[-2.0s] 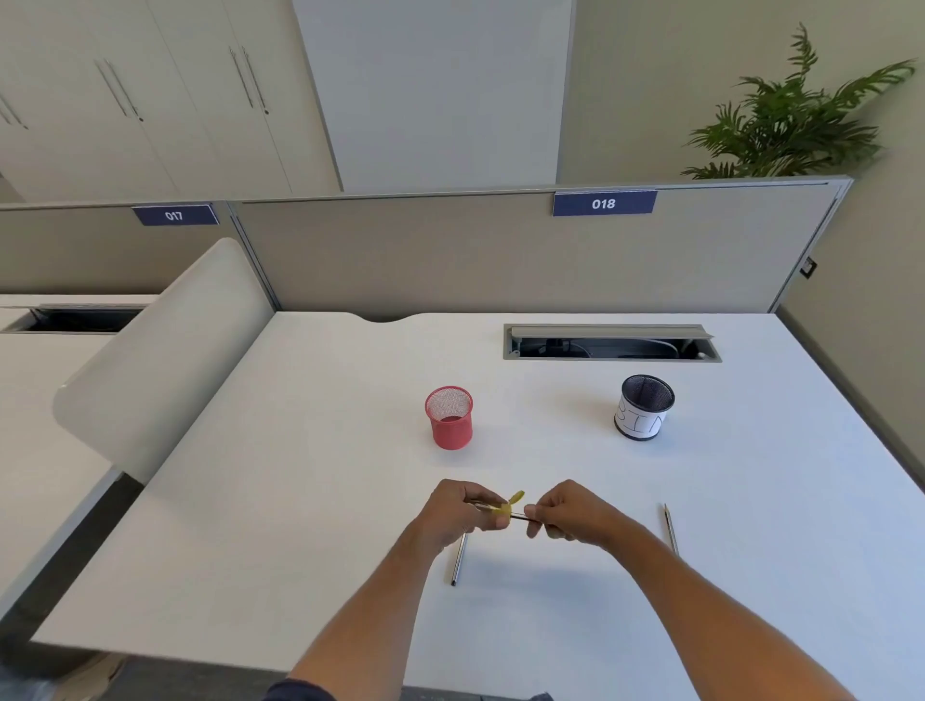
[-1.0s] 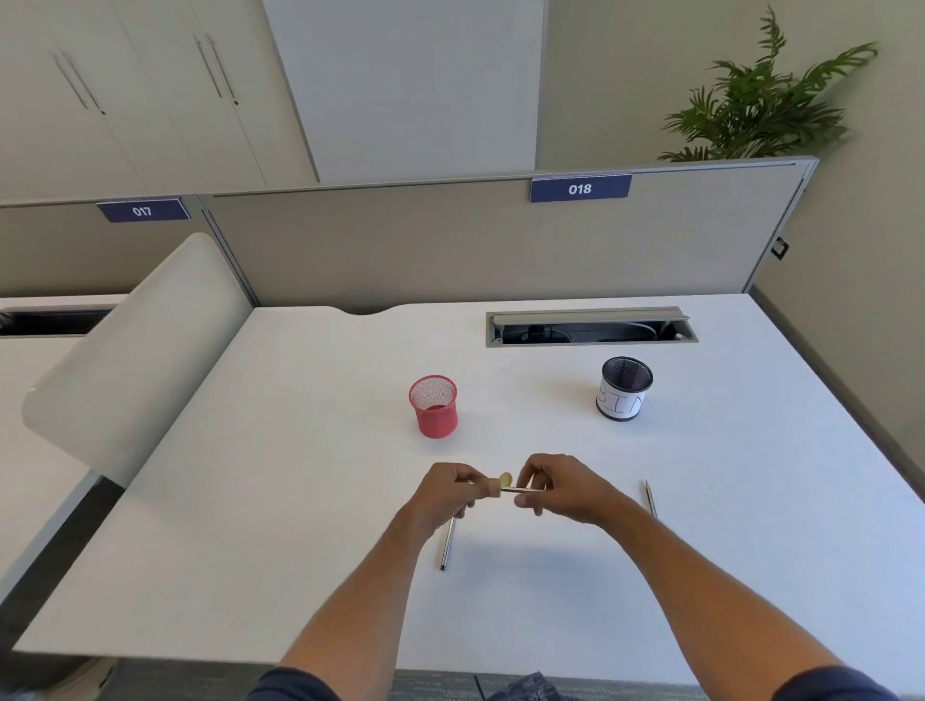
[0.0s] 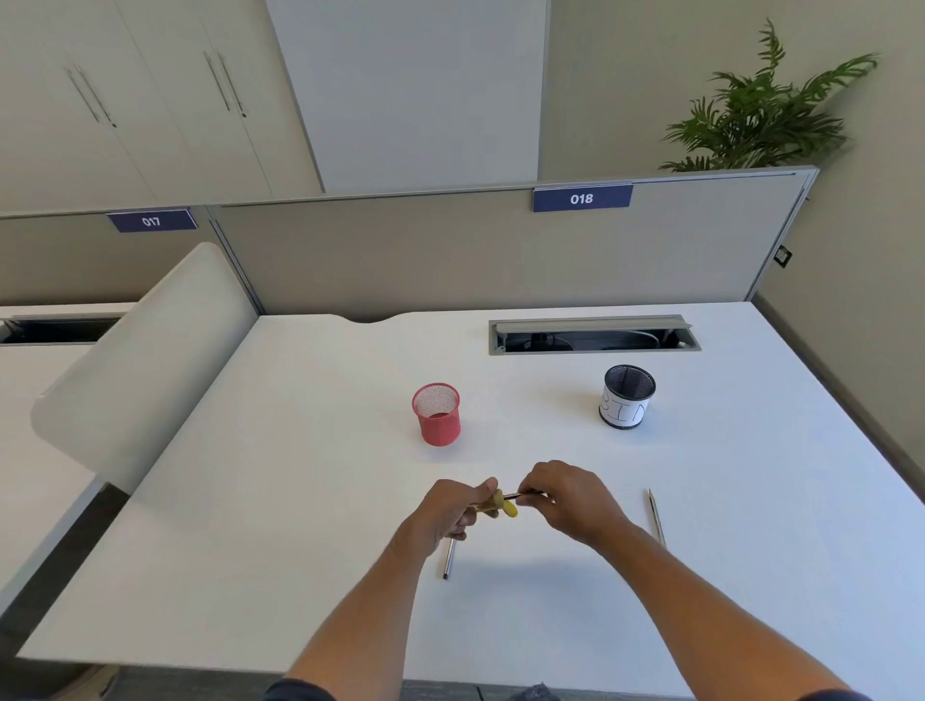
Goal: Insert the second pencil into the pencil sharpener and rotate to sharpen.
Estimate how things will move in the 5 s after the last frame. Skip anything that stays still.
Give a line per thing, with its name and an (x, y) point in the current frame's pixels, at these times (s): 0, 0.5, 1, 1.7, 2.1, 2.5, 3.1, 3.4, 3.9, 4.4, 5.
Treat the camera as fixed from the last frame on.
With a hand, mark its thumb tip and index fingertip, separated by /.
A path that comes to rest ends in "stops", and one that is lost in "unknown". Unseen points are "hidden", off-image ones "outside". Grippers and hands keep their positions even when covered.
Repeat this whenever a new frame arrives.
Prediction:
dark striped pencil: (542, 494) (546, 510) (549, 495) (543, 511) (548, 497) (545, 518) (547, 499) (544, 515) (546, 493) (545, 487) (539, 527)
left hand: (496, 480)/(497, 515) (508, 510)/(500, 505) (513, 497)/(497, 505) (507, 513)/(496, 512) (507, 494)/(497, 507) (506, 524)/(501, 509) (509, 502)/(496, 509) (508, 518)/(504, 503) (504, 489)/(498, 507) (501, 485)/(503, 507) (500, 531)/(498, 523)
right hand: (521, 498)/(525, 499) (520, 503)/(529, 516) (526, 491)/(533, 503) (528, 525)/(530, 511) (526, 493)/(532, 499) (521, 510)/(531, 529) (522, 498)/(528, 510) (521, 498)/(528, 526) (523, 502)/(514, 489) (530, 493)/(526, 492) (512, 515)/(522, 542)

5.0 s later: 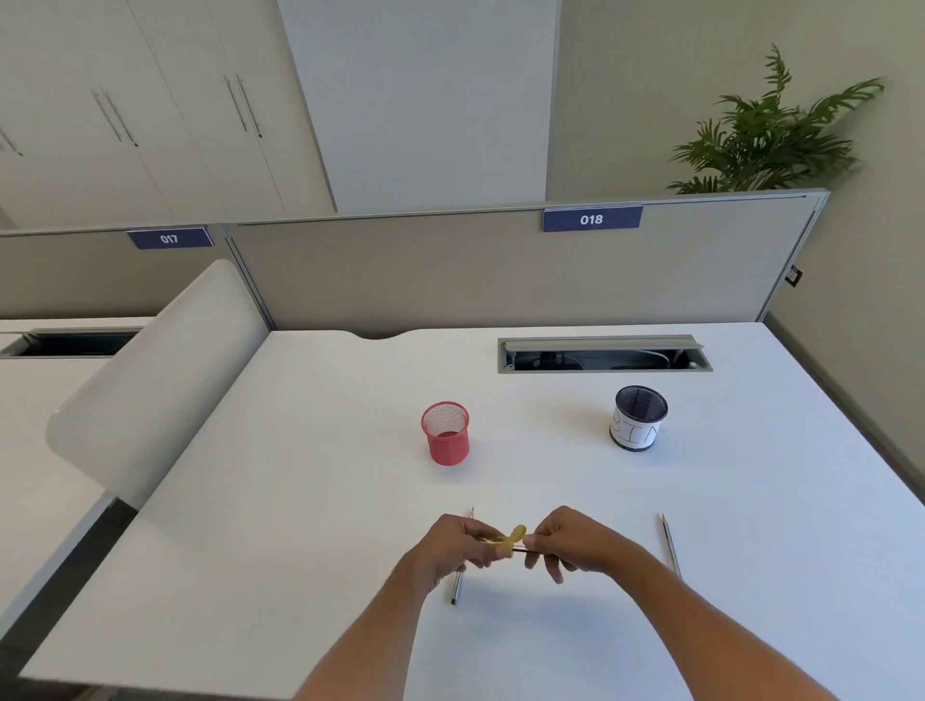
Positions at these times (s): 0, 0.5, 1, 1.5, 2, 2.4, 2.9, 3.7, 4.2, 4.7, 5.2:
yellow pencil sharpener: (504, 542) (502, 542) (520, 540) (506, 532) (510, 524) (516, 515) (506, 531) (504, 517) (509, 512) (505, 523) (511, 517)
dark striped pencil: (551, 554) (549, 536) (558, 548) (550, 526) (551, 533) (554, 520) (551, 530) (549, 525) (553, 513) (549, 519) (553, 524)
left hand: (511, 557)/(508, 548) (505, 530)/(502, 552) (521, 544)/(511, 551) (505, 515)/(504, 545) (513, 521)/(504, 537) (517, 516)/(514, 529) (504, 521)/(502, 540) (508, 522)/(503, 523) (510, 515)/(507, 523) (501, 507)/(500, 537) (511, 524)/(504, 528)
right hand: (523, 541)/(533, 568) (524, 532)/(530, 540) (531, 561)/(540, 553) (525, 525)/(536, 532) (529, 539)/(538, 535) (537, 518)/(542, 523) (530, 539)/(530, 532) (531, 534)/(534, 522) (530, 509)/(535, 520) (533, 527)/(533, 526) (525, 519)/(536, 537)

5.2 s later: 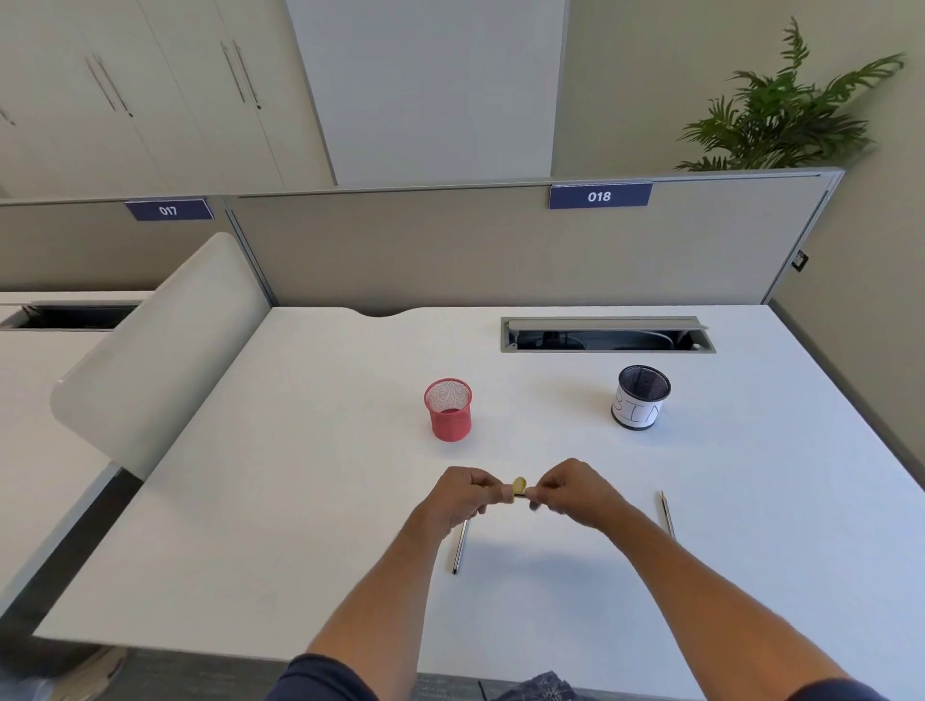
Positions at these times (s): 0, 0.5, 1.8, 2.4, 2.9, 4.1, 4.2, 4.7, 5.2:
yellow pencil sharpener: (513, 490) (509, 500) (500, 500) (507, 503) (507, 508) (509, 503) stops
dark striped pencil: (555, 497) (552, 510) (548, 498) (553, 501) (552, 521) (552, 514) (550, 509) (549, 507) (551, 501)
left hand: (513, 497)/(506, 501) (513, 509)/(511, 505) (499, 491)/(492, 515) (504, 491)/(504, 515) (512, 518)/(509, 509) (513, 509)/(506, 514) (511, 502)/(502, 515) (508, 506)/(505, 512) (510, 498)/(500, 515)
right hand: (527, 492)/(538, 510) (529, 513)/(537, 521) (534, 503)/(535, 498) (538, 500)/(540, 502) (535, 512)/(543, 533) (526, 506)/(534, 521) (529, 520)/(535, 511) (526, 506)/(532, 521) (531, 506)/(540, 502)

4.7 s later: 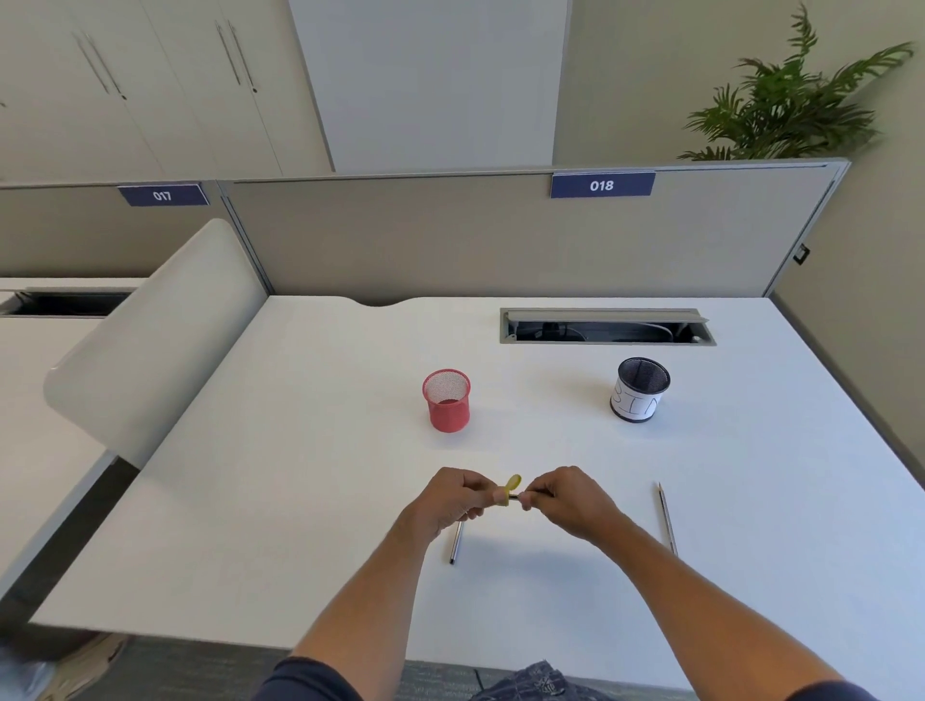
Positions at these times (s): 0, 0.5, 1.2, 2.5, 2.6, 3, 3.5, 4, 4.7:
left hand: (506, 497)/(502, 503) (508, 489)/(497, 506) (517, 509)/(512, 506) (512, 500)/(505, 508) (509, 491)/(496, 507) (505, 475)/(500, 499) (505, 489)/(500, 492) (505, 502)/(507, 484) (503, 484)/(499, 479)
right hand: (524, 497)/(529, 513) (529, 497)/(538, 493) (531, 505)/(539, 521) (526, 515)/(532, 507) (531, 510)/(533, 504) (530, 486)/(528, 486) (524, 487)/(527, 494) (524, 491)/(527, 518) (539, 497)/(539, 510)

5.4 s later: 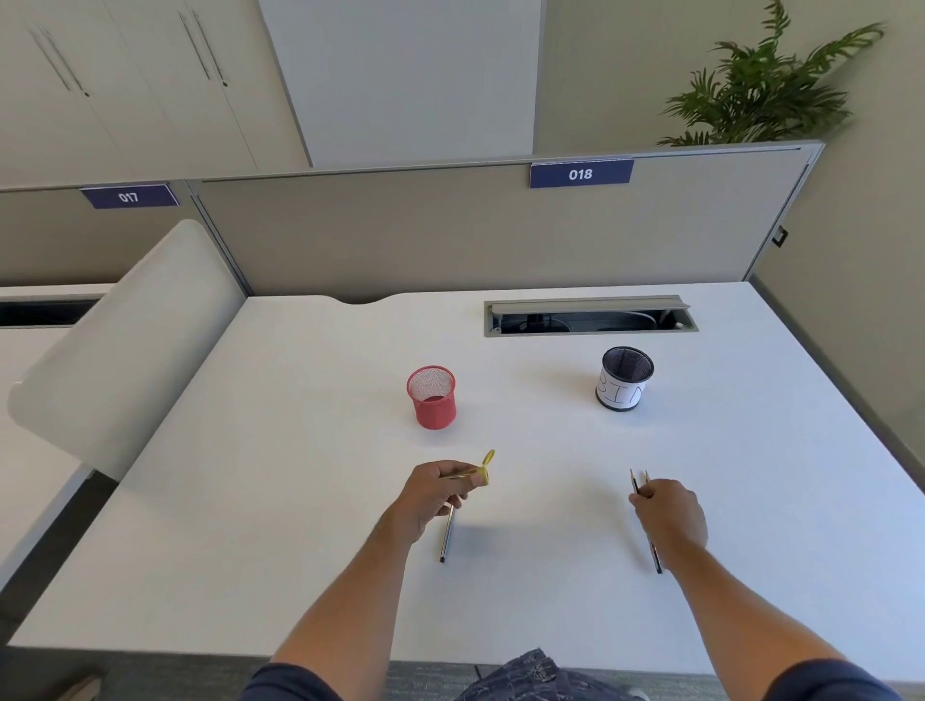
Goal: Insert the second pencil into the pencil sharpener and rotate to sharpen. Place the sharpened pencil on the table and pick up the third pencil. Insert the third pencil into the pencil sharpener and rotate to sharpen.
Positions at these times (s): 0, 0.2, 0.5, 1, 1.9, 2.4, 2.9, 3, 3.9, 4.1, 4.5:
yellow pencil sharpener: (478, 474) (477, 477) (474, 477) (460, 466) (452, 467) (451, 469) (457, 465) stops
dark striped pencil: (449, 522) (449, 522) (449, 522) (449, 522) (455, 519) (500, 499) (530, 459) stops
left hand: (486, 479)/(481, 478) (484, 481)/(480, 481) (481, 482)/(476, 482) (467, 469)/(464, 471) (458, 470)/(457, 471) (457, 471)/(456, 473) (466, 469)/(464, 470) (464, 468)/(464, 470) (463, 468)/(461, 471) (462, 466)/(463, 471) (465, 465)/(471, 470)
right hand: (639, 503)/(636, 509) (647, 516)/(643, 515) (643, 513)/(647, 516) (514, 540)/(492, 507) (478, 537)/(468, 530) (499, 493)/(499, 490) (527, 450)/(525, 458) (528, 449)/(526, 451) (521, 451)/(515, 451) (520, 448)/(516, 448) (527, 448)/(523, 449)

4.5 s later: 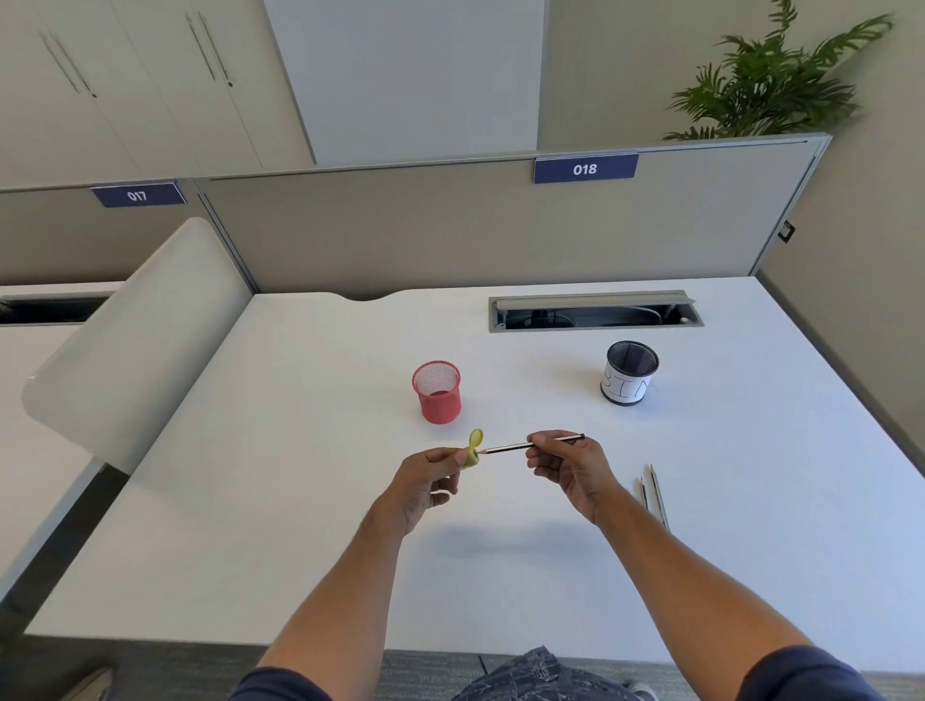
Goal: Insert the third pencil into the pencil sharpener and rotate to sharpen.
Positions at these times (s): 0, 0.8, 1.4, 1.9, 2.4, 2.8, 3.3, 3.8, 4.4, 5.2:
yellow pencil sharpener: (468, 455) (462, 451) (468, 456) (470, 454) (474, 467) (468, 462) (474, 465) (486, 476) (482, 466) (486, 468)
dark striped pencil: (530, 445) (522, 449) (524, 461) (524, 467) (528, 470) (527, 474) (528, 469) (538, 473) (533, 459) (535, 473)
left hand: (471, 456)/(476, 463) (463, 451)/(469, 459) (468, 454)/(473, 462) (472, 453)/(475, 462) (476, 466)/(477, 475) (471, 462)/(473, 469) (477, 462)/(480, 473) (488, 478)/(487, 484) (485, 465)/(485, 477) (492, 474)/(490, 471)
right hand: (532, 440)/(528, 442) (534, 451)/(523, 445) (520, 465)/(511, 462) (510, 470)/(483, 449) (505, 470)/(481, 460) (501, 477)/(479, 467) (504, 474)/(483, 462) (501, 486)/(500, 485) (506, 464)/(504, 466) (501, 471)/(510, 484)

